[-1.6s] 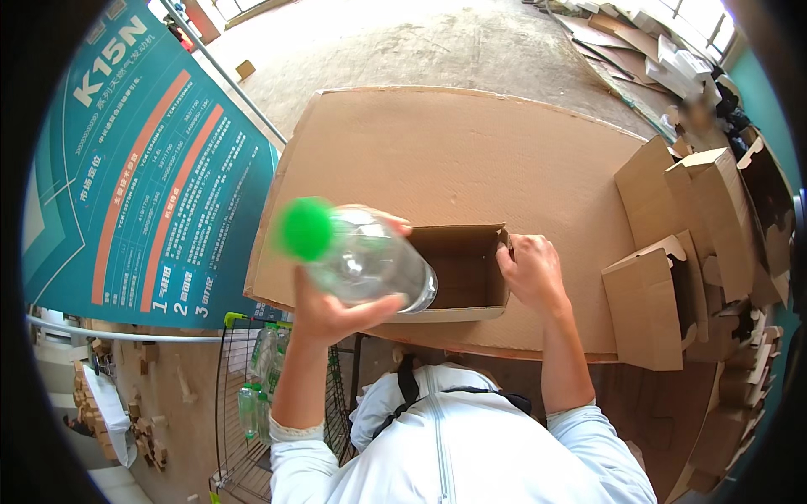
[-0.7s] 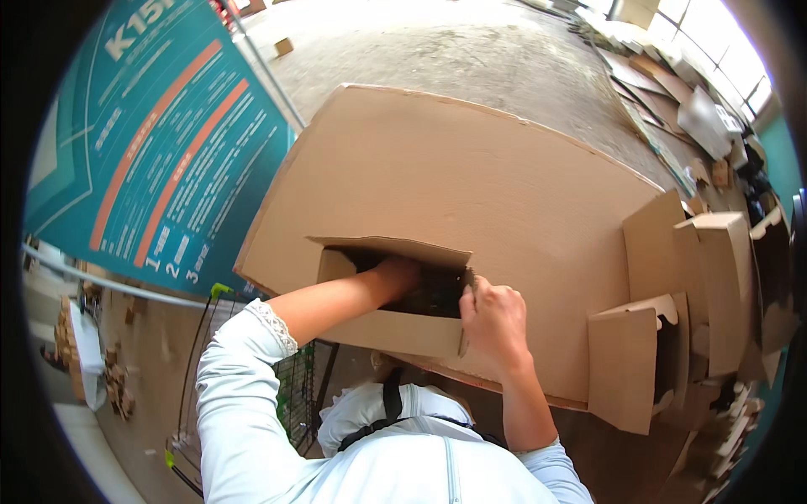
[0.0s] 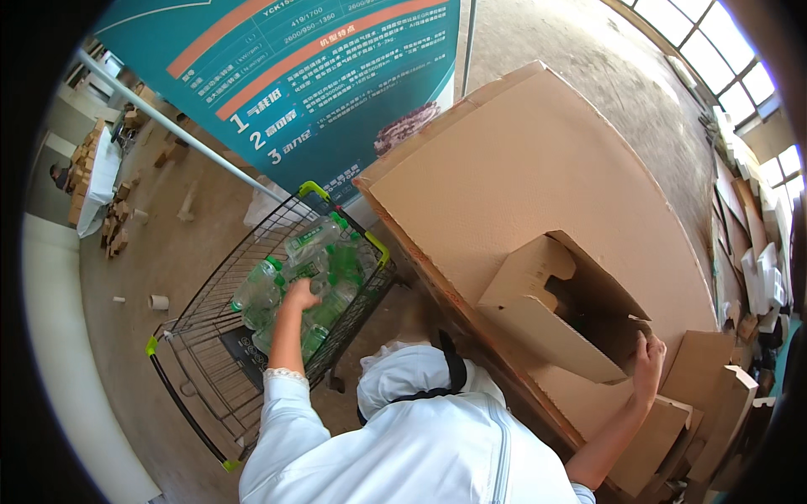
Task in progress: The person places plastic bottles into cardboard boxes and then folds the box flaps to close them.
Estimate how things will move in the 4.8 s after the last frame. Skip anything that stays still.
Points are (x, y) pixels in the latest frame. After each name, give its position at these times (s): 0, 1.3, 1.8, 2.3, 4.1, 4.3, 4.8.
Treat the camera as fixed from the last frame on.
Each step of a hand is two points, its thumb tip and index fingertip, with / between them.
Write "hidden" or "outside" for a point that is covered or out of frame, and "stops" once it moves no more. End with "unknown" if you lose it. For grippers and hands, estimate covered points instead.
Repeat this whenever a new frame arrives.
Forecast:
brown cardboard box: (564, 309) (569, 314) (593, 330) (598, 333) (566, 312) (564, 292) (563, 220)
clear plastic bottle with green cap: (306, 280) (268, 290) (635, 309) (543, 313) hidden hidden hidden
left hand: (320, 302)/(309, 284) (280, 313)/(255, 290) (626, 355)/(648, 286) (525, 327)/(543, 307) (498, 325)/(571, 292) (504, 319)/(572, 279) (548, 287)/(561, 233)
right hand: (638, 334)/(638, 352) (626, 336)/(620, 347) (631, 332)/(621, 344) (631, 333)/(616, 343) (558, 373)/(596, 337) (571, 346)/(597, 310) (595, 228)/(595, 179)

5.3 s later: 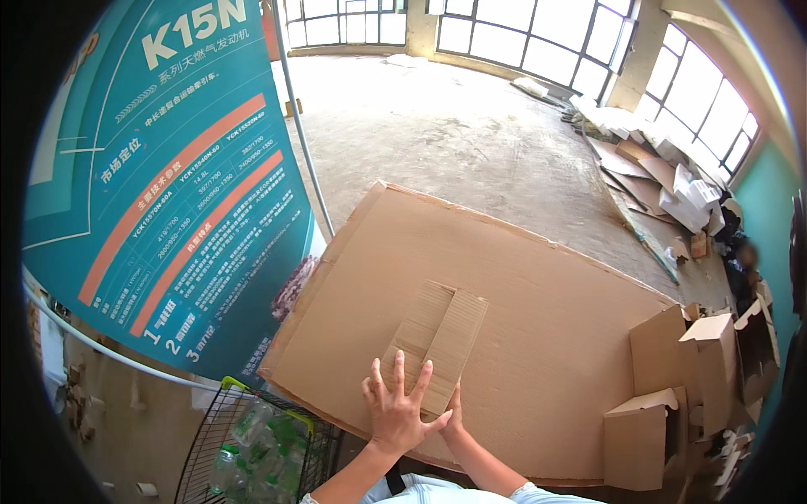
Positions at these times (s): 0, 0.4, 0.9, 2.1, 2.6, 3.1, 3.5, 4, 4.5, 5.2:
brown cardboard box: (436, 343) (393, 228) (388, 200) (377, 209) stops
brown cardboard box: (643, 438) (643, 438) (643, 438) (644, 433) (475, 417) (433, 409) (430, 408) (422, 407) (416, 417) (431, 395)
clear plastic bottle with green cap: hidden hidden hidden hidden hidden (251, 485) (249, 482) (292, 467) (418, 403) (420, 424)
left hand: (446, 410)/(428, 365) (406, 276)/(384, 236) (402, 226)/(384, 196) (446, 442)/(445, 430) (350, 480)/(345, 472) outside/(256, 486) (261, 495)/(236, 479) (339, 472)/(301, 385) (389, 411)/(401, 387) (292, 408)/(285, 382)
right hand: (456, 378)/(443, 365) (413, 257)/(415, 249) (429, 436)/(440, 414) (629, 461)/(633, 458) (508, 464)/(503, 460) (468, 459)/(464, 450) (486, 462)/(486, 449) (473, 456)/(483, 449) (454, 472)/(466, 471) (481, 442)/(493, 439)

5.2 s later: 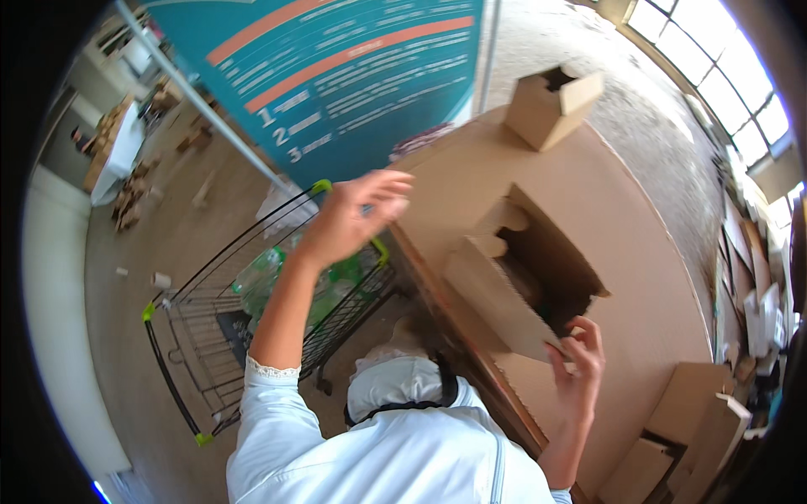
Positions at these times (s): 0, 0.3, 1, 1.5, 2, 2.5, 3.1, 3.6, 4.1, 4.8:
brown cardboard box: (526, 277) (521, 276) (524, 277) (523, 274) (528, 279) (531, 279) (514, 278) (507, 270) (517, 283) (535, 238)
clear plastic bottle with green cap: hidden (257, 289) (265, 278) (290, 169) (525, 282) (494, 293) (518, 272) hidden hidden hidden
left hand: (403, 204)/(408, 179) (271, 297)/(264, 290) (272, 289)/(263, 267) (276, 173)/(268, 141) (495, 293)/(521, 263) (472, 303)/(478, 299) (454, 252)/(458, 217) (486, 253)/(518, 191) (445, 280)/(517, 255) (491, 285)/(530, 232)
right hand: (547, 348)/(560, 351) (563, 348)/(575, 343) (561, 361)/(569, 356) (540, 346)/(549, 350) (535, 345)/(546, 350) (530, 343)/(538, 349) (525, 342)/(572, 311) (525, 307)/(565, 281) (543, 325)/(579, 313) (554, 270)/(582, 256)

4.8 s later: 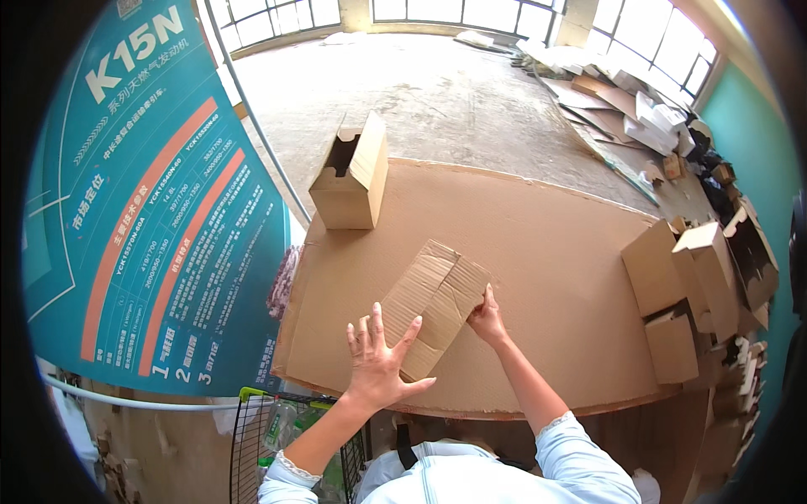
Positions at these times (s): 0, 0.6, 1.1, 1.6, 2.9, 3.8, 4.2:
brown cardboard box: (429, 306) (415, 182) (406, 165) stops
brown cardboard box: (750, 256) (750, 256) (750, 256) (750, 256) (753, 255) (725, 220) (734, 228)
left hand: (428, 377)/(420, 320) (439, 206)/(410, 178) (428, 191)/(401, 160) (480, 415)/(489, 381) (460, 382)/(460, 351) (437, 384)/(435, 352) (416, 387)/(418, 371)
right hand: (465, 306)/(477, 276) (486, 324)/(491, 290) (507, 360)/(506, 338) (506, 352)/(507, 331) (755, 267)/(777, 274) (731, 228)/(741, 209) (735, 244)/(738, 240)

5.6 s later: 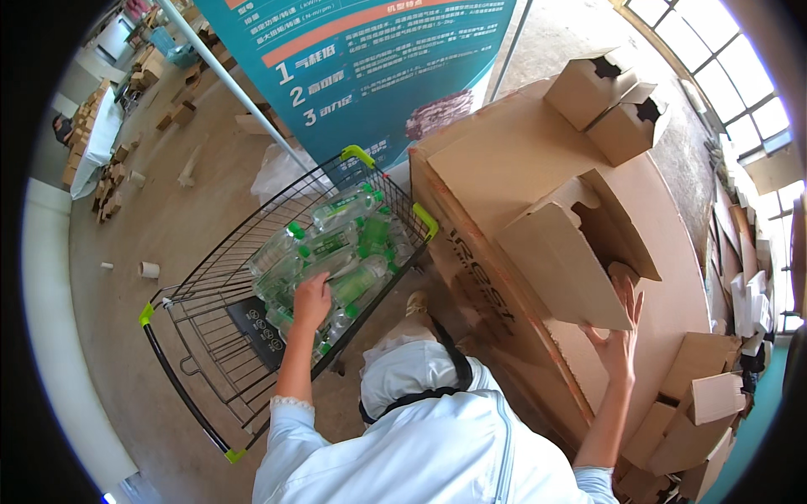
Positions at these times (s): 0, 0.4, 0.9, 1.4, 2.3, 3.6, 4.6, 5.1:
brown cardboard box: (580, 252) (571, 243) (550, 229) (550, 229) (560, 245) (565, 251) (582, 263) (573, 256)
larger brown cardboard box: (700, 426) (700, 426) (700, 426) (652, 427) (655, 420) stops
clear plastic bottle with green cap: (315, 306) (347, 246) (336, 208) (312, 232) (660, 167) hidden hidden (576, 247)
left hand: (328, 285)/(327, 275) (358, 280)/(352, 252) (343, 261)/(332, 231) (314, 258)/(290, 233) (663, 210)/(666, 139) (596, 237)/(606, 218) (293, 283)/(280, 262) (290, 280)/(280, 259)
right hand: (587, 325)/(600, 290) (581, 323)/(618, 267) (587, 382)/(620, 365) (626, 408)/(636, 393) (608, 273)/(617, 294) (601, 321)/(612, 307) (622, 340)/(630, 331) (611, 332)/(619, 323)

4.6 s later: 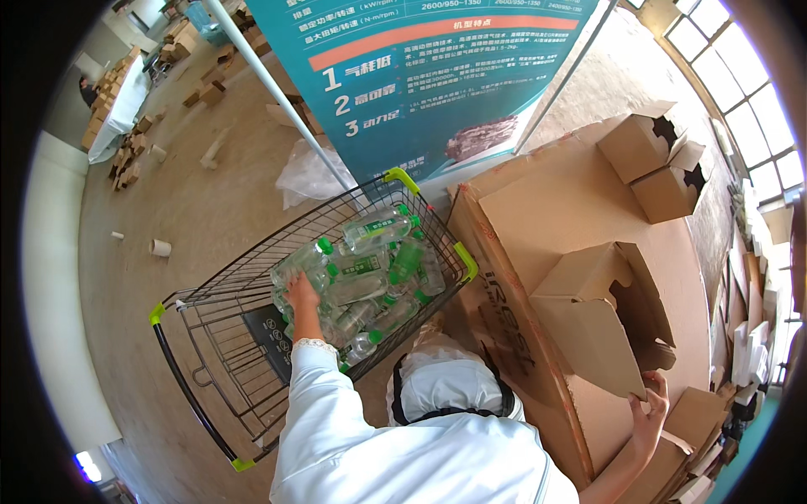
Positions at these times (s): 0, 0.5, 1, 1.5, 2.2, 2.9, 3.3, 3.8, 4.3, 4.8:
brown cardboard box: (605, 321) (598, 315) (581, 305) (571, 295) (566, 305) (566, 300) (572, 311) (577, 312) (576, 300) (575, 298)
clear plastic bottle with green cap: (309, 285) (300, 292) (544, 230) (623, 332) (586, 316) (583, 317) (603, 348) (603, 348) hidden hidden
left hand: (312, 297)/(300, 274) (309, 294)/(301, 271) (508, 270)/(488, 161) (606, 352)/(606, 309) (572, 321)/(574, 318) (573, 312)/(565, 308) (569, 368)/(585, 351) (580, 345)/(589, 316) (590, 314)/(612, 267) (572, 290)/(628, 241)
right hand: (628, 401)/(638, 394) (621, 394)/(629, 388) (611, 389)/(614, 386) (608, 381)/(609, 381) (610, 386)/(610, 390) (610, 376)/(617, 375) (591, 392)/(635, 371) (582, 379)/(632, 367) (595, 369)/(624, 353) (602, 342)/(633, 317)

